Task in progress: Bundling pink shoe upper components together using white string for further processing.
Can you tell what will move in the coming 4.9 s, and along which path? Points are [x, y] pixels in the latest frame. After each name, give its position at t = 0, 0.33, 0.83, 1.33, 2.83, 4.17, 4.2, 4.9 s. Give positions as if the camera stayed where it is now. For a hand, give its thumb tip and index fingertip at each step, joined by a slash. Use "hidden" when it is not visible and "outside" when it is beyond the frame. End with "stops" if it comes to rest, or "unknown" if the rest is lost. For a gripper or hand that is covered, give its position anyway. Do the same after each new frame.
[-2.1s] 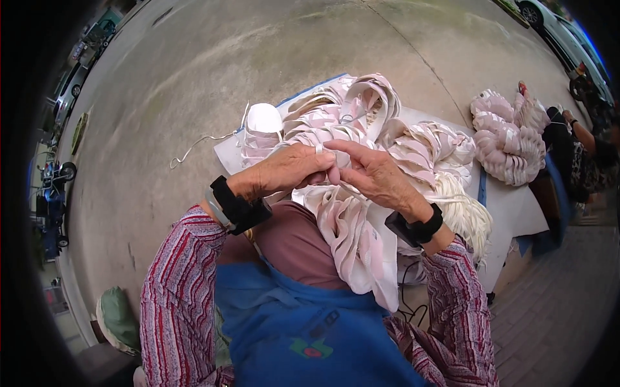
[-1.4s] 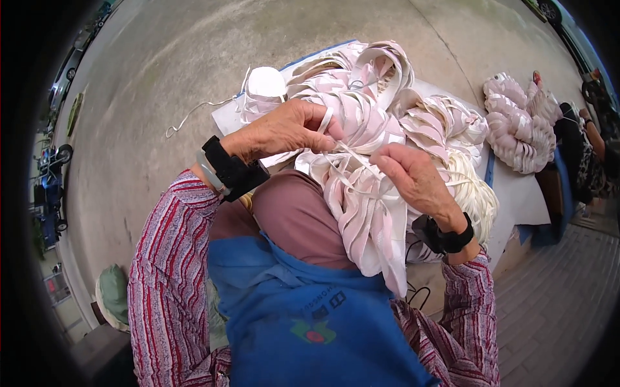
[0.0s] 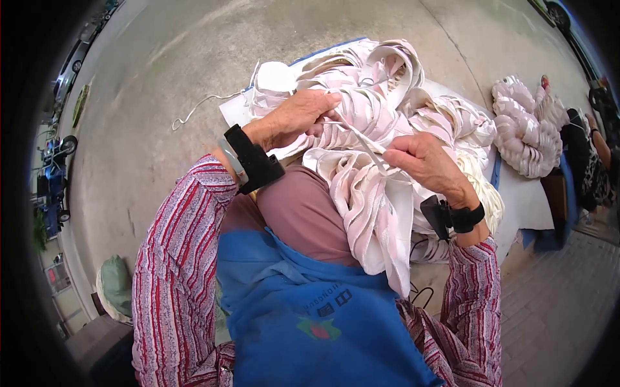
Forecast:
white string: [360, 138] [359, 139] [368, 128] [347, 135] [335, 132] [346, 128] stops
left hand: [337, 97]/[331, 117] [330, 88]/[335, 107] [358, 130]/[343, 131] [344, 127]/[339, 132] [335, 132]/[331, 123] [348, 126]/[348, 122] [348, 125]/[347, 121] [349, 122]/[343, 120]
right hand: [389, 154]/[393, 159] [398, 168]/[404, 173] [427, 97]/[427, 117] [379, 93]/[371, 81] [346, 136]/[342, 134] [355, 125]/[352, 118] [356, 124]/[352, 118] [360, 115]/[357, 113]

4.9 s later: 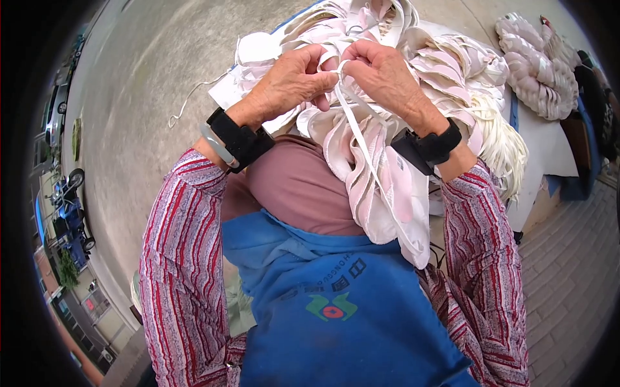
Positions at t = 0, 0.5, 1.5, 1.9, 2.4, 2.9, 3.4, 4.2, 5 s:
bundle of pink and white shoe uppers: [378, 174] [378, 174] [378, 174] [378, 174] [378, 174] [375, 164] [377, 173] [373, 109] [364, 153]
white string: [339, 82] [344, 80] [341, 94] [348, 97] [348, 96] [340, 107] [348, 109] stops
left hand: [339, 77]/[333, 76] [339, 86]/[327, 98] [337, 102]/[328, 118] [343, 100]/[330, 117] [338, 99]/[329, 113] [313, 112]/[314, 85] [314, 166]/[320, 129] [283, 133]/[281, 135] [311, 135]/[298, 146]
right hand: [351, 67]/[348, 67] [365, 59]/[365, 56] [372, 59]/[371, 56] [375, 58]/[378, 63] [389, 65]/[392, 66] unknown

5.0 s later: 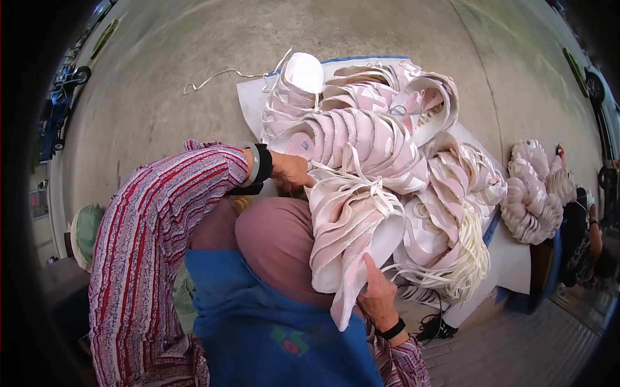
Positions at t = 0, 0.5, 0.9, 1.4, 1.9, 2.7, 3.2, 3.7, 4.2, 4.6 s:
bundle of pink and white shoe uppers: [354, 227] [362, 196] [390, 130] [385, 132] [405, 123] [411, 129] [419, 127] [415, 128] [424, 130] [401, 119]
left hand: [314, 187]/[296, 189] [330, 169]/[330, 174] [329, 119]/[328, 128] [332, 149]/[312, 170] [378, 129]/[370, 152] [299, 175]/[293, 171] [323, 148]/[315, 156] [338, 127]/[336, 134] [334, 138]/[332, 141] [357, 75]/[367, 79]
right hand: [351, 282]/[367, 256] [367, 242]/[374, 222] [408, 151]/[419, 155] [410, 175]/[430, 168] [363, 177]/[397, 151] [421, 155]/[428, 155] [453, 129]/[453, 136] [459, 141]/[455, 147] [460, 123]/[457, 128] [448, 107]/[447, 114]

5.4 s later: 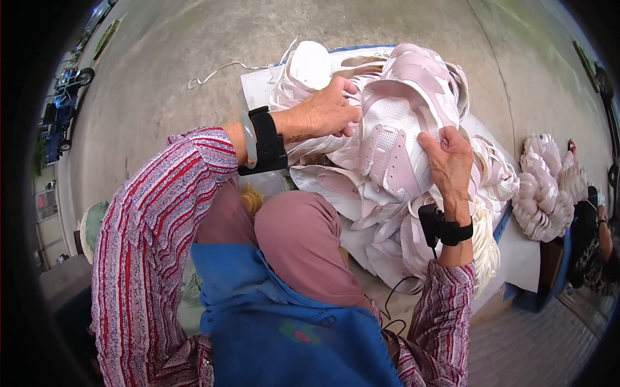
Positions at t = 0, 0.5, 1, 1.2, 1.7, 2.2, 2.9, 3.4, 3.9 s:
bundle of pink and white shoe uppers: [405, 121] [413, 116] [416, 111] [421, 105] [414, 136] [416, 139] [385, 111] [387, 116] [380, 110]
left hand: [360, 108]/[354, 96] [317, 179]/[319, 167] [319, 136]/[334, 127] [311, 118]/[329, 114] [313, 128]/[323, 134] [322, 173]/[318, 162] [350, 70]/[349, 69] [338, 85]/[327, 93] [310, 137]/[310, 129]
right hand: [426, 137]/[440, 147] [445, 125]/[448, 131] [448, 107]/[455, 113] [453, 97]/[457, 103] [443, 169]/[440, 167] [457, 177]/[450, 176] [403, 119]/[399, 120] [449, 117]/[444, 120] [387, 125]/[401, 126]

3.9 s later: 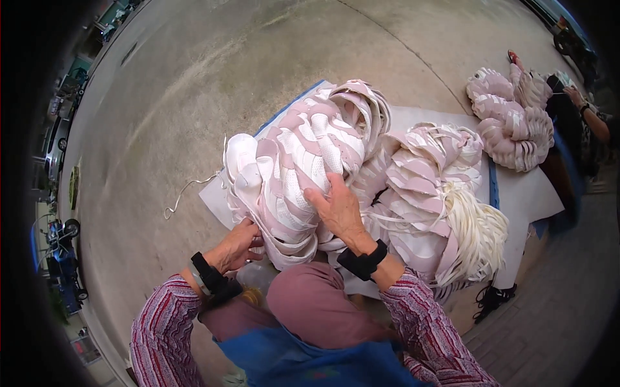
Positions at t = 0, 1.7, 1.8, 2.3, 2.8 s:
bundle of pink and white shoe uppers: [305, 174] [289, 173] [286, 180] [273, 187] [206, 200]
left hand: [264, 230]/[264, 220] [254, 204]/[268, 212] [249, 202]/[264, 214] [230, 195]/[248, 205] [146, 236]/[165, 215]
right hand: [312, 187]/[331, 175] [335, 134]/[337, 141] [335, 127]/[334, 133] [315, 134]/[311, 136] [220, 124]/[230, 126]

